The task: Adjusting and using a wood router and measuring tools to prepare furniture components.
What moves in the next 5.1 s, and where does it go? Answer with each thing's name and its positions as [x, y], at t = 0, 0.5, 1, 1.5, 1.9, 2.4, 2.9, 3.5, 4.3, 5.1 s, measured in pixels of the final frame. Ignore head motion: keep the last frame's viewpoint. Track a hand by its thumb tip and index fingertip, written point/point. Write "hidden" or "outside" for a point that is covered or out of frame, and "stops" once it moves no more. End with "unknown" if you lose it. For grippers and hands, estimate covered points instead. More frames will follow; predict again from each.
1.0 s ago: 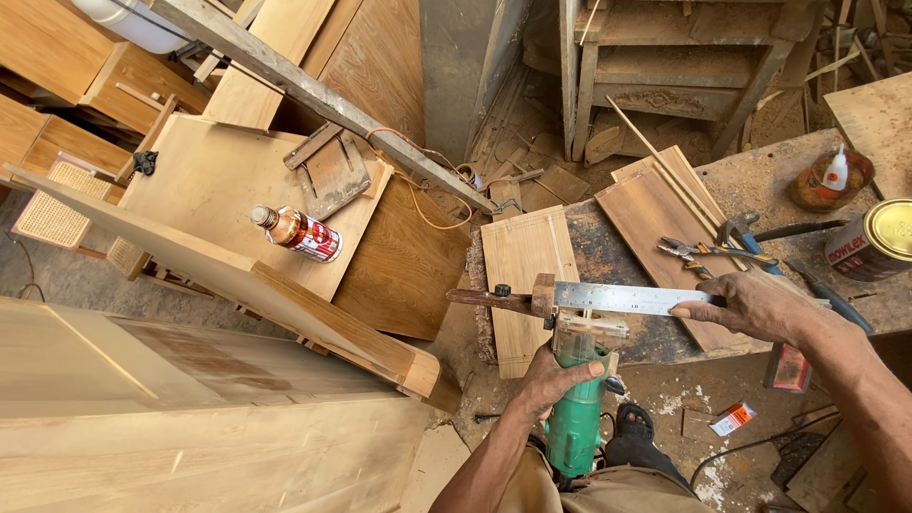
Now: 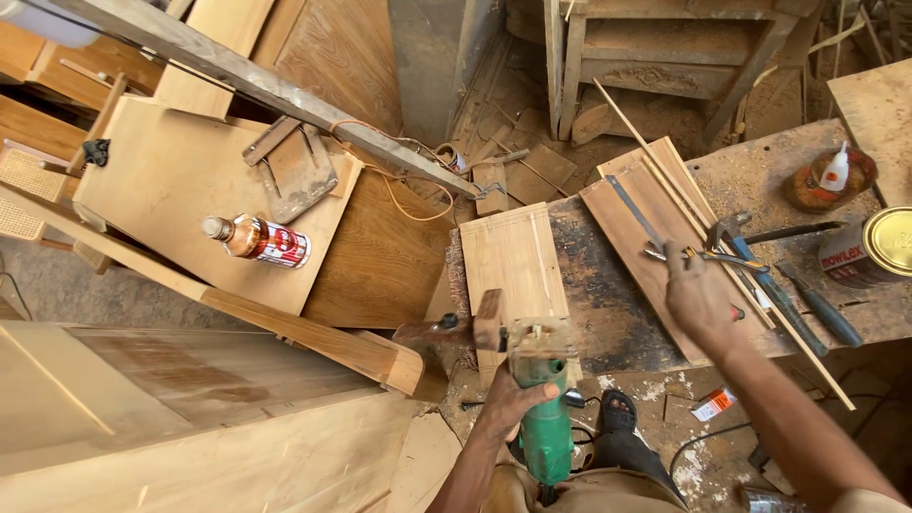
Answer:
green trim router with wooden fence: [542, 399] [532, 387] [576, 410] [546, 321] [528, 319] [516, 322] [539, 324] stops
steel try square with red handle: [656, 242] [656, 273] stops
pliers with orange and black handles: [701, 258] [701, 258] [701, 258] [701, 258] [701, 258] [701, 258] [701, 258] [701, 188] [560, 377] [536, 343]
left hand: [555, 393]/[552, 355] [510, 398]/[526, 342] [492, 382]/[507, 316] [442, 336]/[443, 333] [457, 323]/[459, 321] [459, 330]/[460, 326] [452, 404]/[451, 400] [484, 440]/[481, 438] [552, 365]/[543, 349] [474, 321]/[473, 324]
right hand: [675, 268]/[667, 241] [599, 334]/[599, 307] [605, 400]/[603, 399] [567, 348]/[564, 306] [558, 330]/[547, 302] [547, 328]/[531, 304] [694, 244]/[704, 237] [735, 204]/[735, 193] [584, 427]/[585, 369] [564, 369]/[549, 331]

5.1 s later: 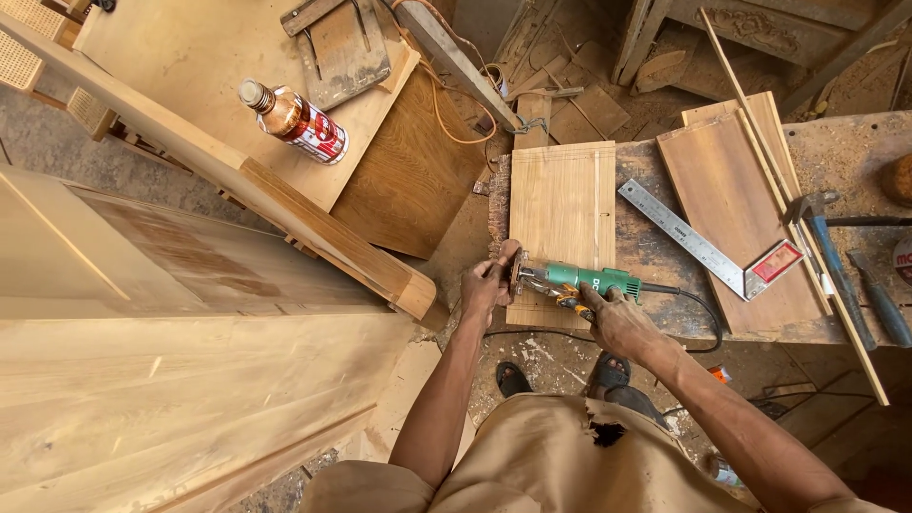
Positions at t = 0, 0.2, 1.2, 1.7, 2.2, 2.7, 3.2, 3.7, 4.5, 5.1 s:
left hand: [504, 260]/[500, 264] [506, 261]/[502, 265] [509, 269]/[508, 263] [511, 250]/[508, 292] [522, 244]/[518, 291] [519, 250]/[520, 290] [514, 257]/[513, 291] [515, 286]/[505, 282] [506, 286]/[501, 271] [504, 261]/[509, 297]
right hand: [592, 327]/[582, 285] [591, 324]/[579, 282] [595, 328]/[575, 301] [608, 318]/[595, 279] [607, 310]/[595, 272] [608, 305]/[598, 273] [599, 313]/[598, 273] [595, 317]/[590, 277] [596, 323]/[589, 289] [605, 325]/[583, 294]

